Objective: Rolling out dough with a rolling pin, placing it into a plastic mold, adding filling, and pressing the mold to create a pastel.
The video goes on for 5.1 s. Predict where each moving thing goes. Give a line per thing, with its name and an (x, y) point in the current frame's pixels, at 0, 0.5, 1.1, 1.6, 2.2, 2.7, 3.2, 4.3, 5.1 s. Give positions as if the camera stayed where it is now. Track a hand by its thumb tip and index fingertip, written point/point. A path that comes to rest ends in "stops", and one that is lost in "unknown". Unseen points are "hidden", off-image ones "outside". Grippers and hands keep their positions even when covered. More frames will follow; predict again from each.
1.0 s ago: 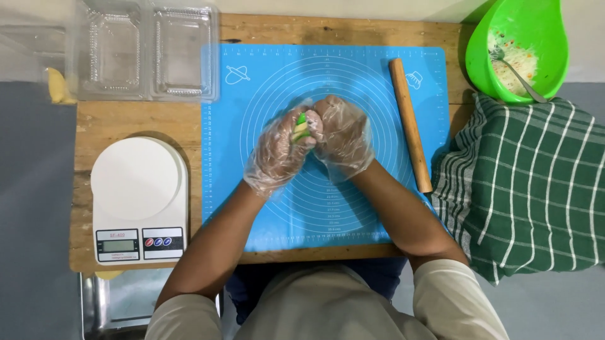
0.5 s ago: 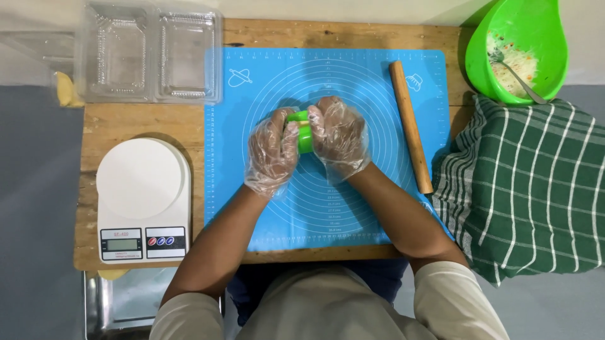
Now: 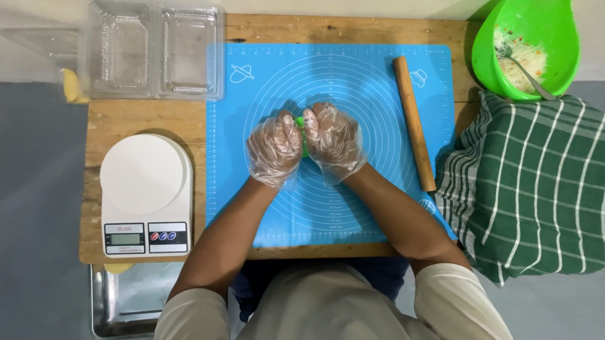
left hand: (285, 118)/(288, 121) (295, 119)/(299, 133) (288, 115)/(285, 111) (295, 120)/(294, 113) (287, 119)/(289, 118) (286, 118)/(275, 114) (288, 125)/(289, 122) (280, 114)/(274, 113) (296, 115)/(291, 116)
right hand: (300, 113)/(309, 124) (297, 120)/(305, 131) (316, 102)/(316, 113) (303, 112)/(313, 123) (293, 119)/(305, 127) (300, 116)/(305, 115) (296, 121)/(302, 127) (302, 114)/(309, 111) (294, 116)/(306, 131)

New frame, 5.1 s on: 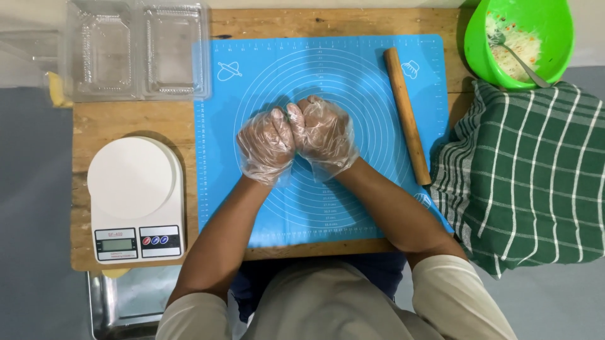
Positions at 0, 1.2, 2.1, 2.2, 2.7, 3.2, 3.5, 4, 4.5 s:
green plastic pastel mold: hidden hidden (302, 107) (310, 100) (295, 112) (301, 114) (290, 106) (267, 94) (258, 89)
pale yellow dough scrap: hidden hidden (283, 103) (292, 90) (291, 92) (310, 99) (317, 97) (302, 103) (318, 88)
left hand: (287, 106)/(282, 107) (269, 111)/(275, 125) (254, 100)/(264, 78) (277, 108)/(277, 80) (291, 113)/(282, 74) (298, 119)/(290, 80) (282, 110)/(281, 71) (253, 90)/(263, 69) (241, 87)/(254, 74)
right hand: (285, 108)/(299, 122) (288, 112)/(294, 119) (333, 77)/(315, 94) (347, 71)/(323, 87) (308, 85)/(305, 71) (312, 85)/(309, 77) (315, 89)/(324, 86) (312, 104)/(311, 97) (299, 107)/(301, 106)

